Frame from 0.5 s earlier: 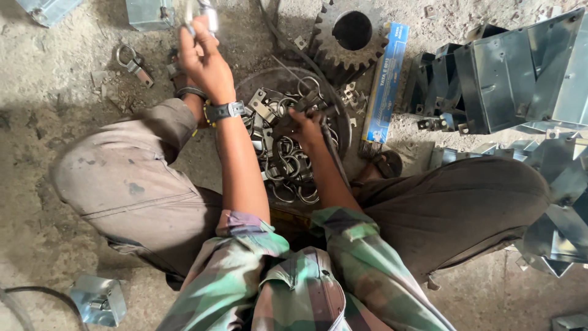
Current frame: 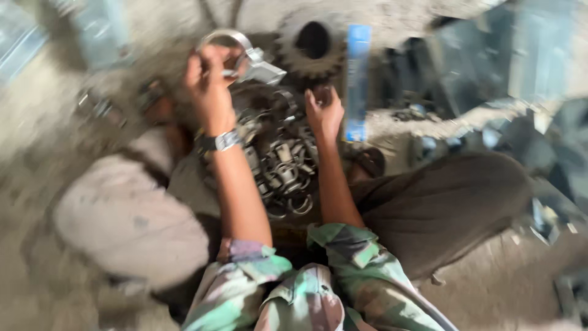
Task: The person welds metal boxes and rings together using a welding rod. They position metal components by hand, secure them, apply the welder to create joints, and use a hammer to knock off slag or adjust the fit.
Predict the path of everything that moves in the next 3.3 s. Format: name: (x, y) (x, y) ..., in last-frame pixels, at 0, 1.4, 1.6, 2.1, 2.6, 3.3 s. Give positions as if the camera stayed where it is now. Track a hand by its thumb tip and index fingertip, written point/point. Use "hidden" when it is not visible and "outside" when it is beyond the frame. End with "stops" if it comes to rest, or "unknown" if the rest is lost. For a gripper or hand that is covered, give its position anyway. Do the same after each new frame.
metal ring with hinged bracket: (237, 57) (249, 45) outside outside (323, 20) (315, 22)
galvanized metal box with slot: (542, 51) (322, 22) (318, 17) (326, 24) stops
left hand: (206, 50)/(220, 55) (229, 44)/(241, 56) outside outside/(314, 2) (322, 10)/(315, 17) (318, 14)/(312, 16)
right hand: (308, 92)/(319, 91) (300, 57)/(308, 49) (342, 46)/(345, 42) (342, 66)/(340, 69) (340, 63)/(336, 66) (339, 65)/(334, 68)

